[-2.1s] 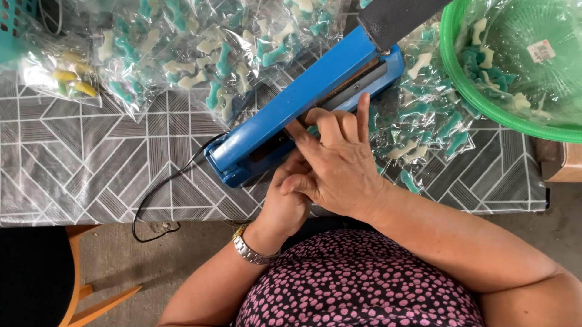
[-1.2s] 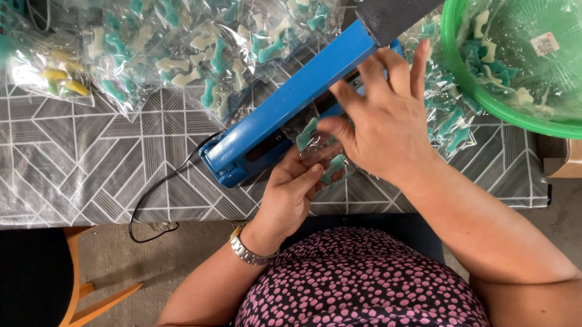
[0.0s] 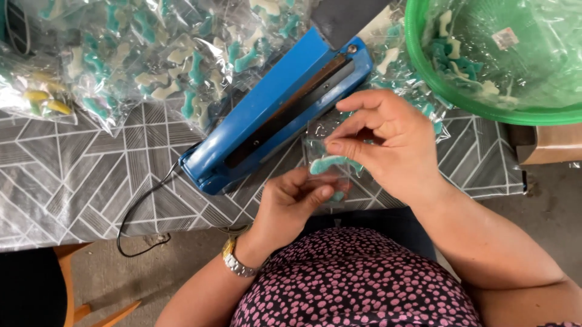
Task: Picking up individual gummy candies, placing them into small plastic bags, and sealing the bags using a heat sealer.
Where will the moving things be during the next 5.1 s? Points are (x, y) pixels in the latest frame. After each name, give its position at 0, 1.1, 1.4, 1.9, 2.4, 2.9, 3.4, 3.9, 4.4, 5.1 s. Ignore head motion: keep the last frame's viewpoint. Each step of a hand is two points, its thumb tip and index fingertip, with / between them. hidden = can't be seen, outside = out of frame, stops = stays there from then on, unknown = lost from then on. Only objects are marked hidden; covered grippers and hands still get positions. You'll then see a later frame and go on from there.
clear bag with several teal gummies: (333, 163) (352, 149) stops
long clear plastic bag: hidden hidden hidden hidden hidden hidden outside outside (355, 176) (363, 153)
left hand: (330, 191)/(337, 179) (328, 191)/(338, 177) (309, 191)/(316, 181) (336, 204)/(327, 211) (337, 210)/(345, 200) (331, 208)/(341, 199) (336, 206)/(346, 198) (331, 203)/(341, 194) (352, 157)/(357, 159) (292, 169)/(292, 178)
right hand: (327, 146)/(340, 109) (357, 129)/(369, 100) (453, 108)/(449, 100) outside (372, 4)/(373, 8) (351, 2)/(358, 12) (347, 9)/(349, 16) outside (342, 217)/(342, 200) (438, 138)/(434, 169)

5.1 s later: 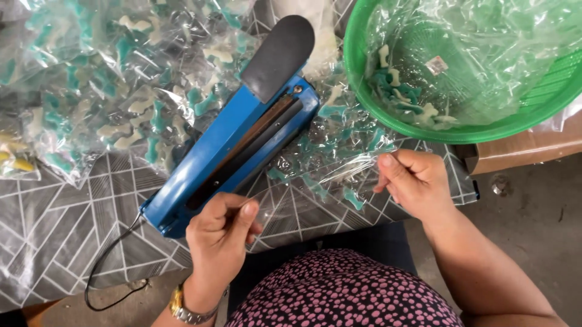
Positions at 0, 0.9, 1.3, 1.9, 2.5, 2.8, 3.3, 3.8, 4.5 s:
long clear plastic bag: (318, 182) (309, 230) (296, 231) (290, 214) (298, 225) (295, 226) (287, 209) (282, 209) (288, 198)
teal and white gummy candy: hidden hidden hidden (320, 183) (303, 208) (299, 212) (295, 202) (288, 206) (287, 204)
left hand: (251, 204)/(254, 213) (299, 222)/(308, 225) (287, 228)/(304, 222) (279, 205)/(304, 213) (294, 204)/(321, 221) (294, 202)/(312, 218) (309, 225)/(297, 192) (295, 211)/(297, 198) (293, 209)/(300, 192)
right hand: (383, 162)/(387, 189) (373, 141)/(354, 147) (395, 72)/(407, 80) (326, 181)/(309, 171) (309, 207)/(307, 198) (316, 221)/(307, 206) (301, 206)/(311, 204) (299, 211)/(299, 202) (300, 195)/(305, 197)

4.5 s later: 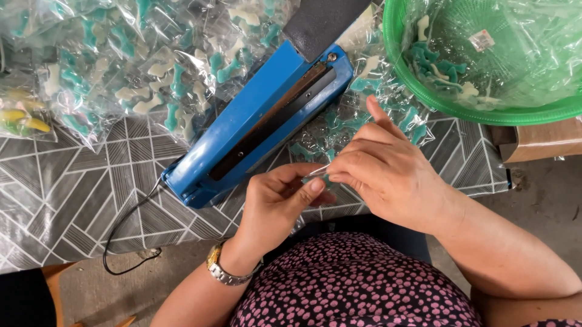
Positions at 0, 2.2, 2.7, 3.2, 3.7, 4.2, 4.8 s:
long clear plastic bag: (316, 174) hidden (376, 187) (418, 143) (377, 102) (326, 119) (258, 160)
teal and white gummy candy: (316, 180) hidden hidden (328, 189) (340, 188) (349, 197) (340, 181)
left hand: (322, 186)/(328, 169) (378, 217)/(375, 142) (370, 202)/(379, 192) (331, 208)/(335, 204) (336, 194)/(322, 210) (340, 198)/(337, 183) (325, 187)/(319, 183)

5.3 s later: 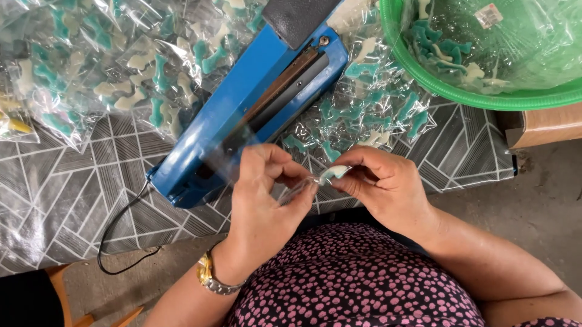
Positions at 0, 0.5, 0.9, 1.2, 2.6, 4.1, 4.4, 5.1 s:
blue heat sealer: (244, 100) (244, 100) (244, 100) (244, 100) (244, 100) (244, 100) (249, 107) (256, 115)
long clear plastic bag: (250, 163) (282, 169) (244, 135) (259, 130) (269, 110) (219, 103) stops
teal and white gummy candy: (333, 173) (339, 176) (337, 170) (336, 172) (293, 142) (250, 138) stops
left hand: (312, 184)/(290, 162) (308, 184)/(296, 158) (332, 193)/(292, 137) (330, 186)/(298, 143) (300, 152)/(318, 157) (250, 153)/(278, 139) (248, 156)/(276, 143) (249, 155)/(278, 145)
right hand: (330, 179)/(332, 169) (324, 184)/(324, 171) (344, 173)/(338, 156) (344, 176)/(333, 170) (294, 119)/(297, 108) (209, 22)/(228, 17) unknown

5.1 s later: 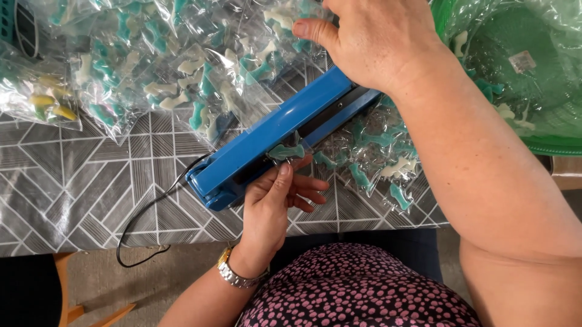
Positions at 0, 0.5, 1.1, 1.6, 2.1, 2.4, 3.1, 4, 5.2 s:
left hand: (286, 166)/(311, 159) (285, 167)/(310, 160) (286, 168)/(310, 159) (294, 170)/(313, 165) (294, 170)/(306, 170) (294, 168)/(311, 172) (294, 168)/(307, 174) (294, 170)/(311, 161) (292, 175)/(303, 160)
right hand: (301, 29)/(334, 19) (306, 36)/(320, 22) (309, 36)/(320, 34) (311, 37)/(314, 30) stops

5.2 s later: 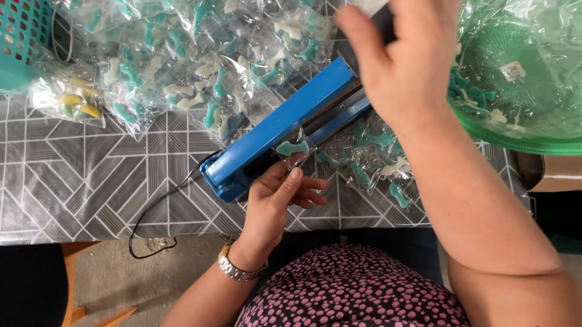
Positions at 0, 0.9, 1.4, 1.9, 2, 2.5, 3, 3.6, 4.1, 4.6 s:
long clear plastic bag: (271, 109) (261, 109) (262, 109) (265, 108) (265, 108) (267, 111) (266, 108) (276, 123) (286, 132) (284, 133)
teal and white gummy candy: (293, 147) (287, 147) (288, 148) (287, 149) (287, 149) (292, 148) (287, 145) (295, 155) (304, 158) (300, 158)
left hand: (298, 169)/(308, 157) (297, 172)/(309, 159) (295, 173)/(304, 168) (300, 170)/(306, 155) (301, 171)/(305, 155) (291, 158)/(304, 161) (279, 158)/(291, 152) (295, 159)/(305, 171) (302, 163)/(311, 179) (298, 166)/(310, 177)

